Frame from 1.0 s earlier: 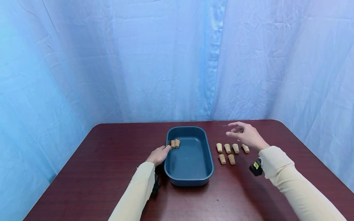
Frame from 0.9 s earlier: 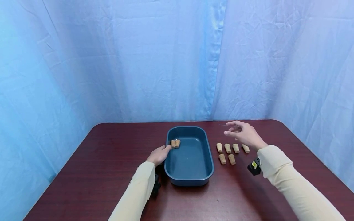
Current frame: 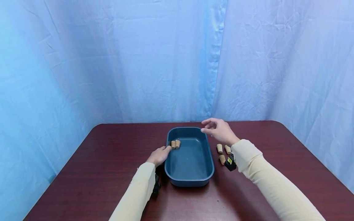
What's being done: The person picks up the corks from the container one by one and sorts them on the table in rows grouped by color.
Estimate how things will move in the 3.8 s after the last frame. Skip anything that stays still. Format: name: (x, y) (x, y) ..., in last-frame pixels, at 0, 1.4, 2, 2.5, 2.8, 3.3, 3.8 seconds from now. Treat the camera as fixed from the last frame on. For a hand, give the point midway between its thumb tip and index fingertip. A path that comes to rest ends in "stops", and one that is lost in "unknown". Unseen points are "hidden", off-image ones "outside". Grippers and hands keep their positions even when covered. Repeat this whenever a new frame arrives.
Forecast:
brown cork: (178, 144) (178, 144) (178, 144) (177, 147) (177, 147) (178, 152) (179, 153)
right hand: (205, 127) (182, 140) (180, 144) (180, 147) (180, 148) (181, 154) (181, 154)

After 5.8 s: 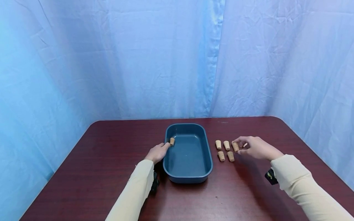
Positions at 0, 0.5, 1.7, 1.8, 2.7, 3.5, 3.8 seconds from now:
brown cork: (236, 147) (240, 154) stops
right hand: (238, 148) (242, 155) (242, 156) (243, 156) (241, 156) (234, 137) (229, 130)

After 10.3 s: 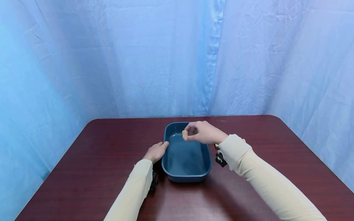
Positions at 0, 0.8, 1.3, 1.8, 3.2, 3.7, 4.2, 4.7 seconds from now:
brown cork: (185, 134) (219, 135) (240, 143) (248, 151) (249, 154) stops
right hand: (188, 136) (222, 137) (242, 143) (251, 152) (251, 154) stops

